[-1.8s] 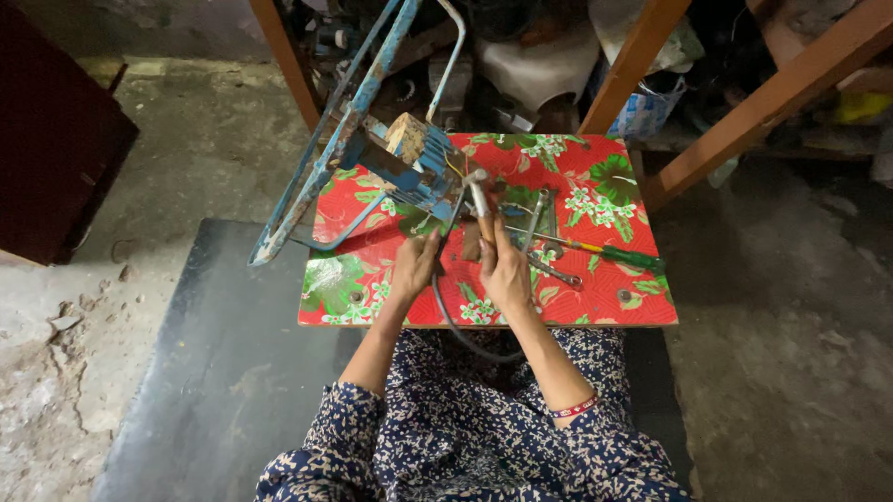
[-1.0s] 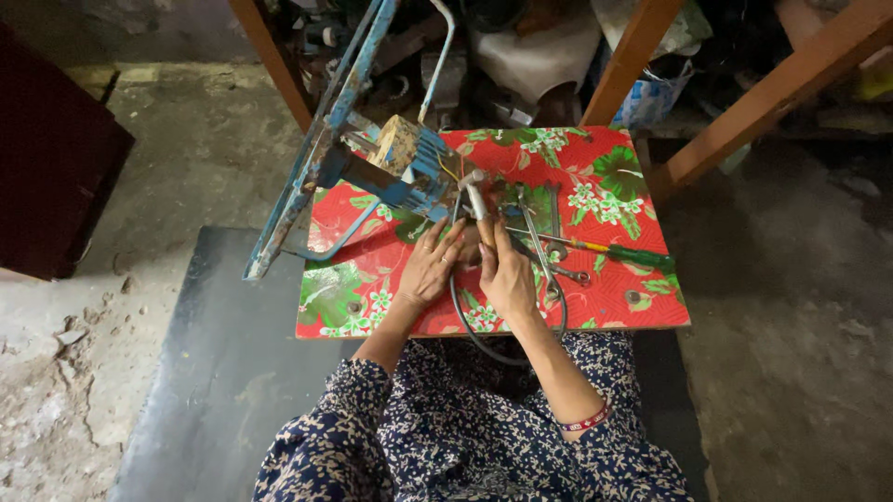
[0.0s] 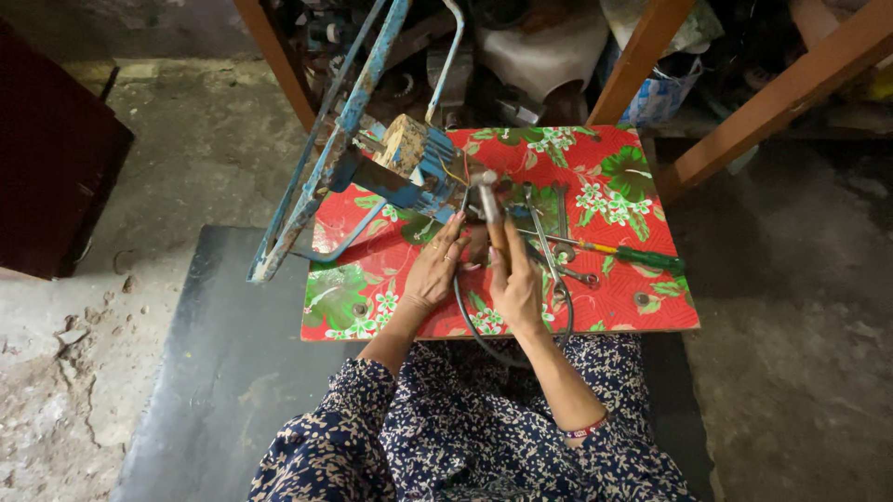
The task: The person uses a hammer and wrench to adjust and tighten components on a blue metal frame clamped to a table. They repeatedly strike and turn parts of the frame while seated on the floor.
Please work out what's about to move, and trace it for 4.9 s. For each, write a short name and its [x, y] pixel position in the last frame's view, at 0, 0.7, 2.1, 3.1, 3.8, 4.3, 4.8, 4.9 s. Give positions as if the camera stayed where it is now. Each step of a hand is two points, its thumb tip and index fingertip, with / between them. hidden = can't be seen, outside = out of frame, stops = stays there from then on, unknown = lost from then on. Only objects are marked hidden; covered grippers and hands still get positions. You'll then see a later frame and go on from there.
hammer with wooden handle: [495, 222] [510, 226] [538, 219] stops
left hand: [461, 255]/[466, 238] [459, 260]/[466, 237] [460, 258]/[465, 236] [451, 261]/[464, 232] [444, 195]/[360, 185] [407, 187]/[388, 142] [444, 115]/[424, 103] [436, 106]/[422, 100]
right hand: [498, 247]/[511, 216] [498, 248]/[517, 217] [543, 236]/[553, 223] stops

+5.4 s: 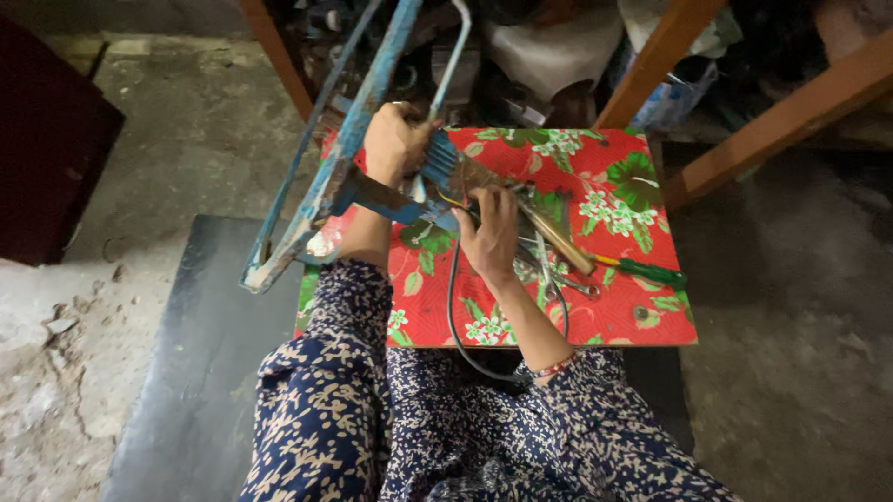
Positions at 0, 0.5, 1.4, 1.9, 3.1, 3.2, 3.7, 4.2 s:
black electrical cable: [502, 378] [505, 349] [496, 401] stops
silver ring wrench: [565, 280] hidden hidden hidden [545, 263] [554, 265] [593, 292] [517, 224]
right hand: [454, 207]/[474, 193] [557, 160]/[573, 163] [558, 240]/[566, 237] [521, 272]/[529, 261] [572, 284]/[565, 254] [585, 275]/[577, 249] [609, 290]/[606, 278] [533, 232]/[537, 227]

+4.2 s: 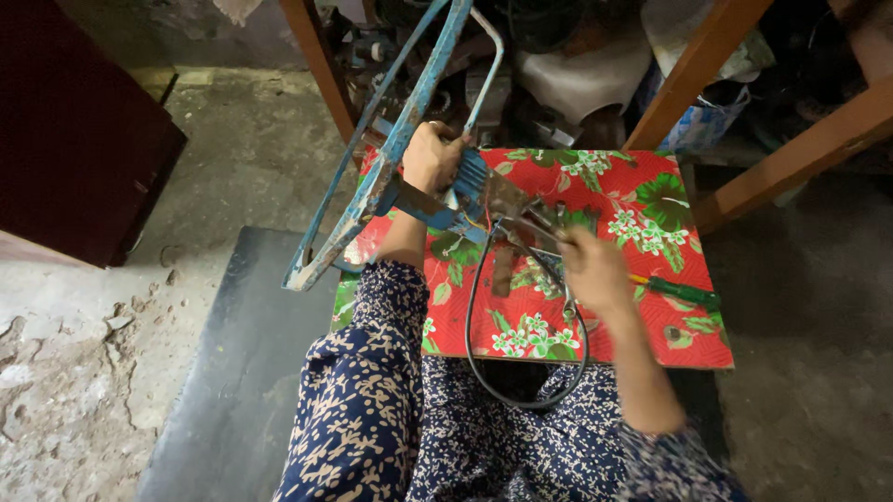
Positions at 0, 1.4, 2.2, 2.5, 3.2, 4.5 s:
silver ring wrench: [547, 234] [513, 206] [512, 202] [513, 203] [511, 197] [524, 213]
right hand: [562, 244]/[565, 240] [521, 206]/[529, 204] [522, 205]/[530, 195] [519, 209]/[533, 195] [515, 196]/[523, 194] [495, 212]/[521, 214]

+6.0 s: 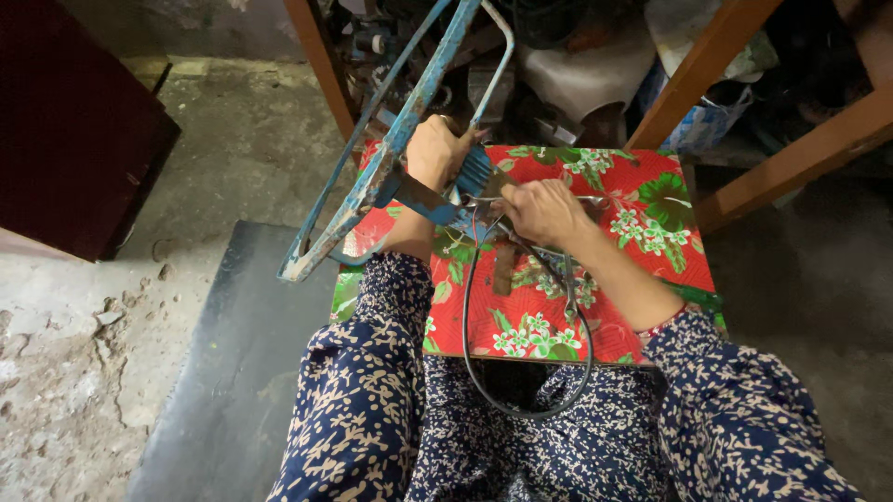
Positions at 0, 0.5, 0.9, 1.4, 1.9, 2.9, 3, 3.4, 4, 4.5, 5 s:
silver ring wrench: [527, 201] [526, 210] [528, 210] [524, 210] [526, 213] [527, 210] [529, 202] [525, 195] [524, 201] [533, 216] [519, 241]
left hand: [478, 126]/[447, 134] [478, 127]/[453, 134] [481, 127]/[451, 132] [480, 127]/[447, 132] [483, 127]/[450, 135] [483, 127]/[454, 134] [480, 127]/[453, 132] [476, 126]/[454, 131] [489, 148]/[457, 140] [491, 158]/[461, 145] [488, 156]/[457, 144]
right hand: [501, 203]/[517, 202] [491, 207]/[512, 215] [488, 211]/[513, 211] [526, 215]/[542, 223] [519, 214]/[552, 223] [518, 215]/[551, 221] [519, 213]/[560, 215] [523, 207]/[561, 201] [526, 208]/[558, 210] [529, 223]/[567, 232] [520, 229]/[538, 246]

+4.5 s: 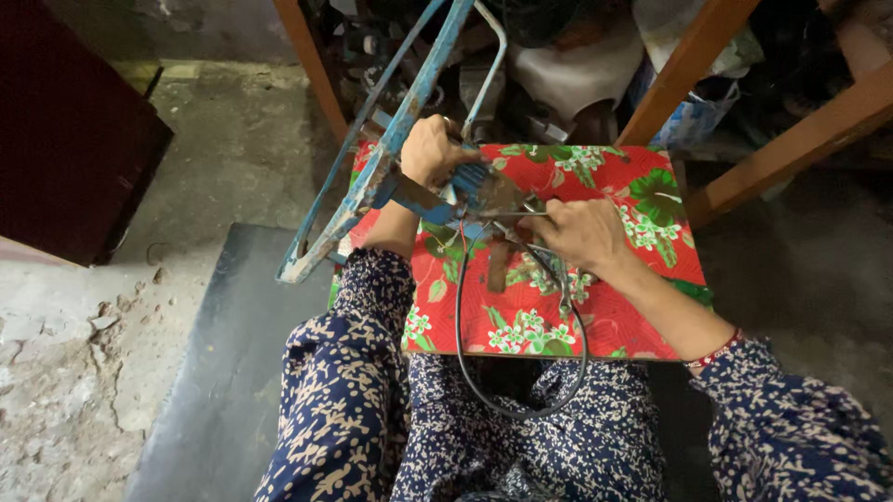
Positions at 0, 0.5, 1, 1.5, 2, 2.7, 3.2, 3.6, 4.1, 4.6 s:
silver ring wrench: [527, 213] [513, 238] [516, 239] [516, 215] [521, 193] [543, 186] [513, 242] [482, 253] [489, 247] [494, 250]
right hand: [523, 221]/[561, 228] [514, 227]/[533, 243] [515, 227]/[536, 242] [516, 218]/[539, 222] [527, 203]/[555, 196] [554, 192]/[563, 203] [506, 242]/[522, 267] [483, 253]/[485, 274] [489, 251]/[491, 264] [494, 254]/[499, 264]

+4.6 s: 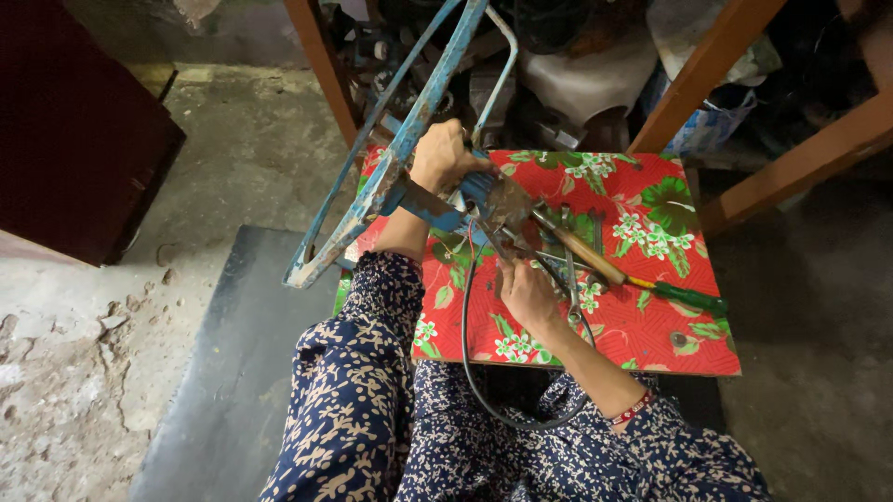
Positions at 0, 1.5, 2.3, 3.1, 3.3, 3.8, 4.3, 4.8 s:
silver ring wrench: [502, 255] [519, 172] [503, 254] [496, 254] [498, 254] [527, 221] [536, 233] [562, 296]
right hand: [502, 260]/[507, 270] [553, 153]/[556, 154] [512, 262]/[513, 283] [505, 262]/[508, 284] [503, 262]/[506, 285] [548, 223]/[551, 231] [568, 235]/[583, 240] [549, 254]/[561, 240]

